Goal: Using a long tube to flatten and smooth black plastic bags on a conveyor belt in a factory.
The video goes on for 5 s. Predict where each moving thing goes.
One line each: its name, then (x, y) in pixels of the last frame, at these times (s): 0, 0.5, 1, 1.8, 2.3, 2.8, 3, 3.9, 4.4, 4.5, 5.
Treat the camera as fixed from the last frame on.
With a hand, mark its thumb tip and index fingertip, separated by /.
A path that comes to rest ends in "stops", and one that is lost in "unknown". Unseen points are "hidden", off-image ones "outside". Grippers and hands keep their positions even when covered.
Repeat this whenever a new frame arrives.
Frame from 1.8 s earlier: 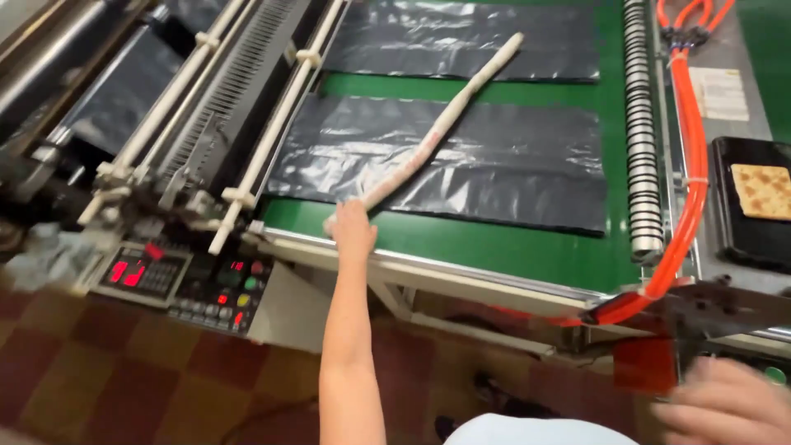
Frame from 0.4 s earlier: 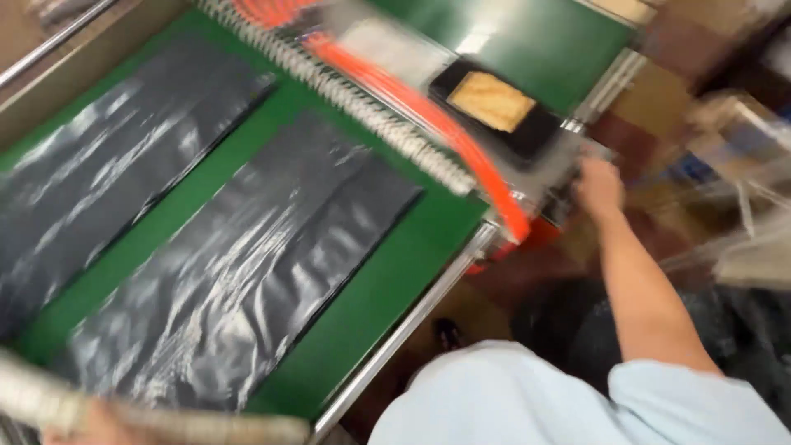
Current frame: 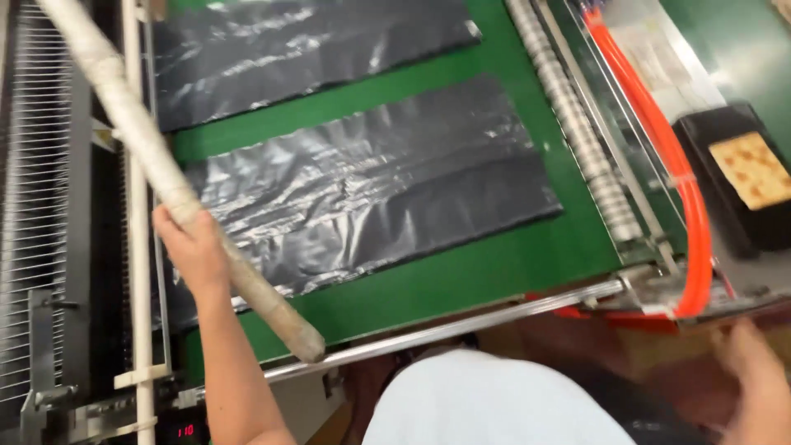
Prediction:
long white wrapped tube: (158, 167) (412, 136) (373, 110) (81, 221) (100, 186) (340, 145) (385, 154) (42, 211) (314, 138) (360, 149) (269, 144)
left hand: (201, 217)/(175, 204) (423, 153)/(406, 127) (376, 135)/(358, 116) (114, 262)/(85, 244) (136, 218)/(95, 203) (351, 167)/(329, 146) (396, 174)/(379, 147) (100, 262)/(70, 246) (330, 175)/(309, 157) (369, 174)/(352, 156) (285, 190)/(258, 168)
right hand: (672, 346)/(670, 328) (434, 261)/(439, 265) (444, 224)/(448, 189) outside (291, 355)/(258, 302) (393, 195)/(405, 163) (446, 185)/(464, 154) (275, 330)/(258, 306) (364, 205)/(371, 181) (422, 190)/(434, 170) (366, 237)/(363, 217)

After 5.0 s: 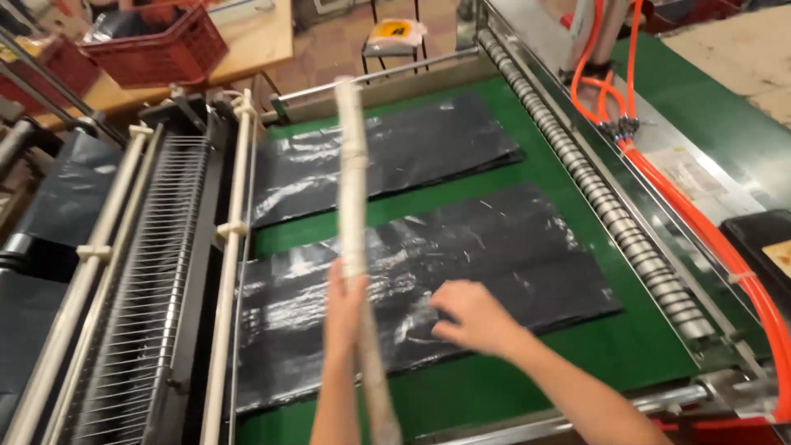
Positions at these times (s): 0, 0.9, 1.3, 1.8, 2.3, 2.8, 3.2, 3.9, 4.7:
long white wrapped tube: (353, 241) (304, 246) (433, 247) (312, 226) (215, 300) (350, 231) (459, 237) (183, 292) (269, 264)
left hand: (365, 280)/(340, 261) (326, 275)/(305, 266) (441, 265)/(422, 247) (326, 284)/(304, 263) (261, 302)/(242, 291) (364, 267)/(350, 254) (468, 261)/(452, 242) (224, 329)/(185, 318) (280, 306)/(268, 288)
right hand: (433, 325)/(430, 306) (372, 351)/(374, 331) (498, 329)/(500, 275) outside outside (463, 333)/(464, 307) (492, 289)/(502, 263) (376, 404)/(369, 376) (428, 331)/(430, 337)

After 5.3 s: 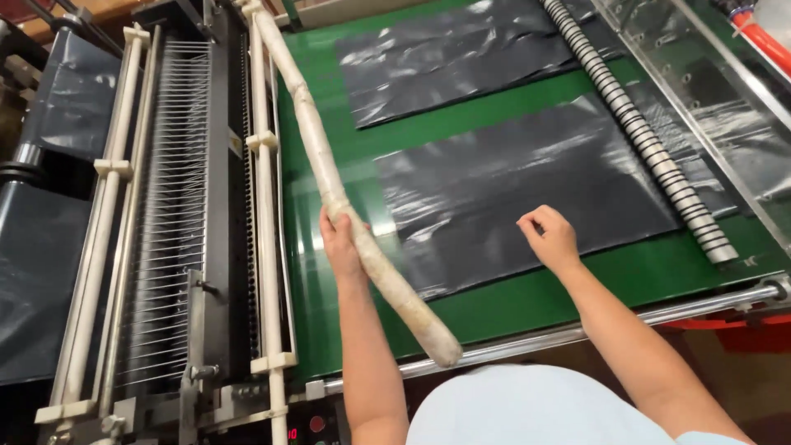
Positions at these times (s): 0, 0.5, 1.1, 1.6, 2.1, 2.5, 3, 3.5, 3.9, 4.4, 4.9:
long white wrapped tube: (325, 176) (324, 183) (309, 170) (549, 142) (512, 134) (326, 189) (285, 193) (394, 152) (512, 150) (361, 148) (275, 180)
left hand: (343, 215)/(327, 205) (339, 217)/(323, 208) (347, 204)/(314, 195) (559, 164)/(536, 142) (517, 163)/(491, 149) (349, 229)/(317, 215) (313, 228)/(277, 217) (412, 181)/(386, 164) (521, 178)/(502, 156) (379, 189)/(352, 175) (310, 220)/(275, 207)
right hand: (522, 220)/(521, 227) (521, 222)/(521, 230) (421, 296)/(413, 280) (563, 236)/(568, 215) (569, 253)/(570, 221) (572, 273)/(581, 245) (433, 311)/(417, 274) (450, 272)/(448, 250) (563, 231)/(579, 210) (464, 268)/(461, 239) (418, 327)/(403, 307)

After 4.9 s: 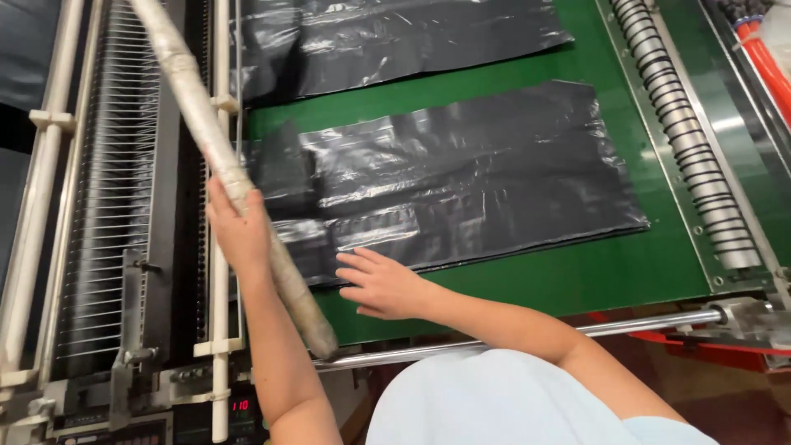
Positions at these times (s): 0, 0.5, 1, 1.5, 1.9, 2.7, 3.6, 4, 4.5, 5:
long white wrapped tube: (216, 148) (446, 129) (429, 110) (290, 139) (350, 123) (515, 86) (367, 123) (530, 100) (437, 109) (275, 142)
left hand: (256, 193)/(216, 177) (454, 159)/(435, 136) (437, 145)/(414, 126) (302, 196)/(296, 180) (342, 185)/(331, 176) (401, 197)/(378, 172) (342, 204)/(329, 186) (394, 221)/(376, 197) (357, 203)/(337, 182) (315, 201)/(294, 186)
right hand: (363, 310)/(347, 291) (507, 185)/(532, 179) (476, 203)/(480, 181) (369, 274)/(358, 214) (402, 225)/(401, 193) (512, 183)/(523, 146) (416, 225)/(413, 197) (534, 188)/(539, 157) (460, 207)/(461, 170) (364, 264)/(349, 229)

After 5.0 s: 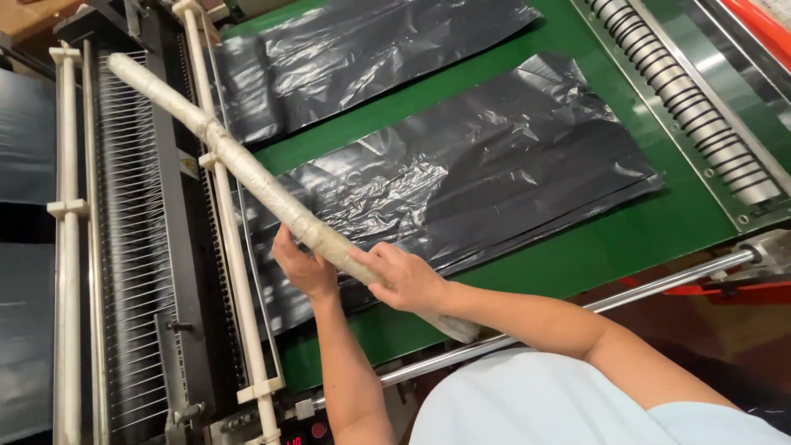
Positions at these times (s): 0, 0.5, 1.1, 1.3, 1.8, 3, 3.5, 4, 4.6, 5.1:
long white wrapped tube: (262, 185) (469, 112) (452, 108) (355, 134) (314, 165) (312, 163) (318, 161) (523, 93) (337, 150) (273, 185)
left hand: (313, 231)/(290, 222) (385, 241)/(362, 217) (390, 245)/(374, 223) (346, 227)/(329, 211) (324, 230)/(305, 216) (317, 230)/(301, 219) (326, 229)/(308, 216) (395, 244)/(373, 219) (317, 231)/(296, 216) (309, 234)/(286, 220)
right hand: (372, 282)/(350, 251) (494, 187)/(491, 153) (481, 193)/(479, 155) (423, 234)/(410, 197) (398, 255)/(382, 224) (405, 262)/(389, 229) (398, 248)/(385, 222) (528, 180)/(531, 145) (414, 250)/(400, 219) (377, 275)/(358, 247)

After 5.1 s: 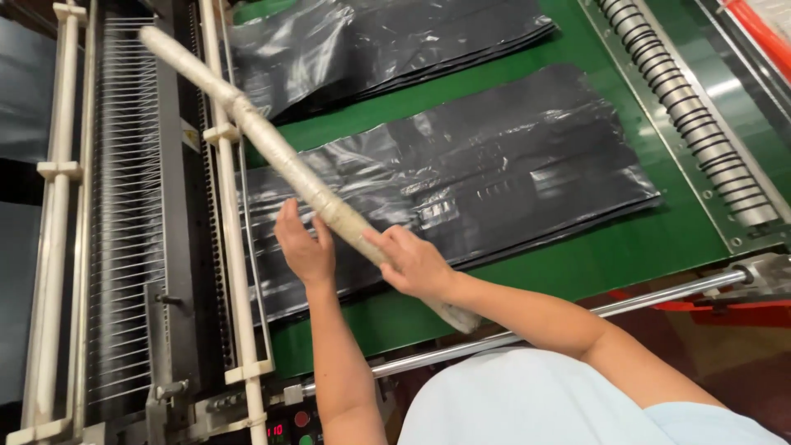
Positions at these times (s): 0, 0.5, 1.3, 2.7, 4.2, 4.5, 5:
long white wrapped tube: (287, 163) (506, 99) (356, 161) (452, 94) (368, 147) (370, 145) (358, 163)
left hand: (317, 218)/(296, 201) (397, 238)/(377, 211) (329, 218)/(313, 203) (370, 216)/(348, 196) (355, 283)/(371, 234) outside outside
right hand: (383, 265)/(367, 235) (525, 185)/(526, 151) (427, 254)/(412, 219) (481, 196)/(479, 160) (435, 257)/(425, 226) (435, 252)/(427, 222) (425, 262)/(415, 232)

